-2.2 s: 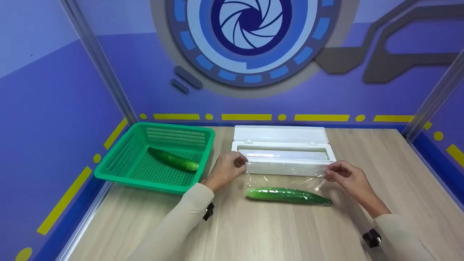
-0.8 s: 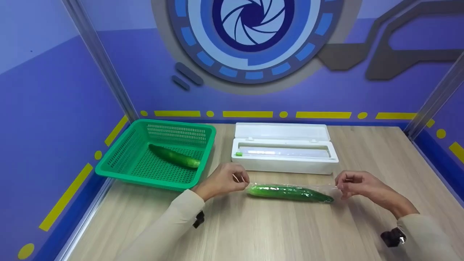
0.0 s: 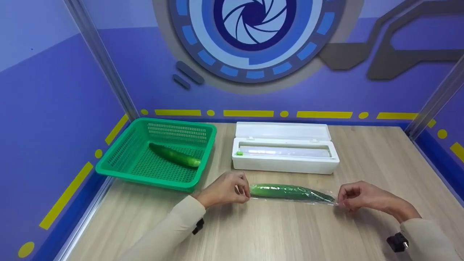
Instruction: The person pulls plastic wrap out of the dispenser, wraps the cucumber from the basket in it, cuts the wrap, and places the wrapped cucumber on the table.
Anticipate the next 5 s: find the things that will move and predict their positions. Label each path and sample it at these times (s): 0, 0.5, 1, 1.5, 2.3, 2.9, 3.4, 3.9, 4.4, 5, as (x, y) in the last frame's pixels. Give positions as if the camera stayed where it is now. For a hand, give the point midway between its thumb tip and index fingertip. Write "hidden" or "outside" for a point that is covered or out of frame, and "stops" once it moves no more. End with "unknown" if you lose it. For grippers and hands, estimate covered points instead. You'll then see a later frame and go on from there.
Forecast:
left hand: (250, 201) (251, 203) (252, 199) (252, 194) (257, 190) (258, 190) (259, 191) (258, 193) stops
right hand: (342, 205) (339, 209) (334, 208) (333, 202) (327, 196) (324, 195) (326, 192) (324, 197) stops

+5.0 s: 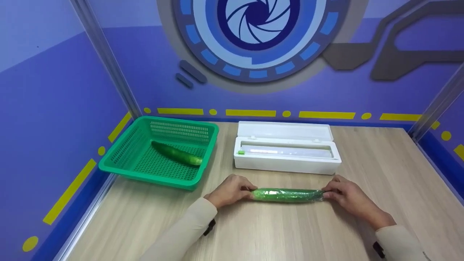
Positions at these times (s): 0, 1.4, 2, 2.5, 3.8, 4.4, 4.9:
green cucumber: (289, 195) (289, 193) (289, 190) (288, 190) (289, 189) (291, 191) (299, 194)
clear plastic wrap sheet: (289, 195) (289, 193) (289, 190) (288, 190) (290, 189) (291, 191) (299, 194)
right hand: (325, 196) (324, 199) (325, 195) (323, 198) (323, 198) (325, 199) (333, 201)

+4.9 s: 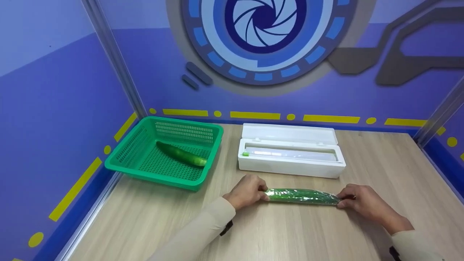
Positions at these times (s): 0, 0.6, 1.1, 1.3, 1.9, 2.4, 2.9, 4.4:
green cucumber: (302, 196) (320, 197) (332, 197) (337, 197) (349, 197) (359, 196) (372, 196) (385, 196)
clear plastic wrap sheet: (302, 196) (320, 197) (332, 197) (337, 197) (349, 197) (359, 196) (372, 196) (385, 196)
left hand: (271, 198) (285, 200) (296, 202) (300, 201) (312, 200) (321, 198) (330, 195) (343, 194)
right hand: (337, 205) (353, 206) (364, 203) (368, 203) (381, 204) (393, 203) (408, 203) (430, 200)

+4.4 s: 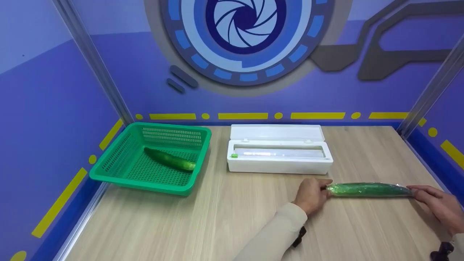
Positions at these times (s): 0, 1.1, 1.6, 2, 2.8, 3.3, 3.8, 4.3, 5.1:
green cucumber: (370, 190) (362, 185) stops
clear plastic wrap sheet: (370, 190) (362, 185) stops
clear plastic wrap sheet: hidden hidden hidden hidden (279, 153) (279, 148) (280, 147) (280, 146) (283, 134)
left hand: (332, 189) (255, 153) (238, 152) (241, 153) (244, 153) (245, 144) (246, 144) (245, 140) (243, 123)
right hand: (415, 190) (379, 167) (343, 158) (322, 156) (318, 153) (322, 145) (319, 145) (322, 140) (334, 123)

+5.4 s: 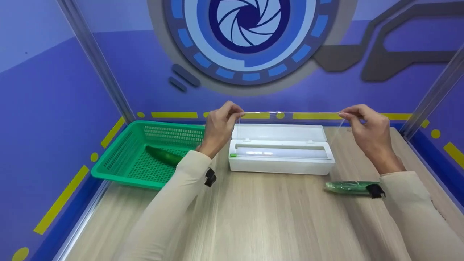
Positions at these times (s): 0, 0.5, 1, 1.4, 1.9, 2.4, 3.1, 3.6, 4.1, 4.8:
clear plastic wrap sheet: (287, 131) (289, 129) (294, 145) (296, 167) (290, 190) (286, 197) (285, 200) stops
left hand: (245, 115) (245, 112) (245, 134) (249, 165) (251, 212) (249, 230) (246, 236) (250, 236) (257, 231) (259, 235)
right hand: (344, 116) (351, 114) (358, 145) (359, 175) (345, 209) (339, 234) (339, 243) (339, 242) (333, 241) (323, 225)

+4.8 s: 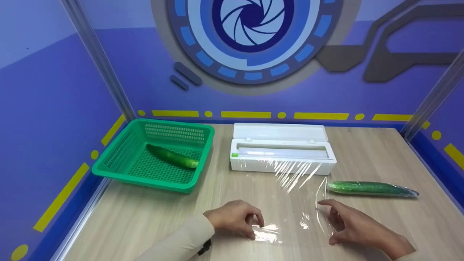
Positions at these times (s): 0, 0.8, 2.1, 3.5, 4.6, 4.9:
left hand: (260, 235) (259, 233) (252, 207) (202, 147) (187, 153) (187, 154)

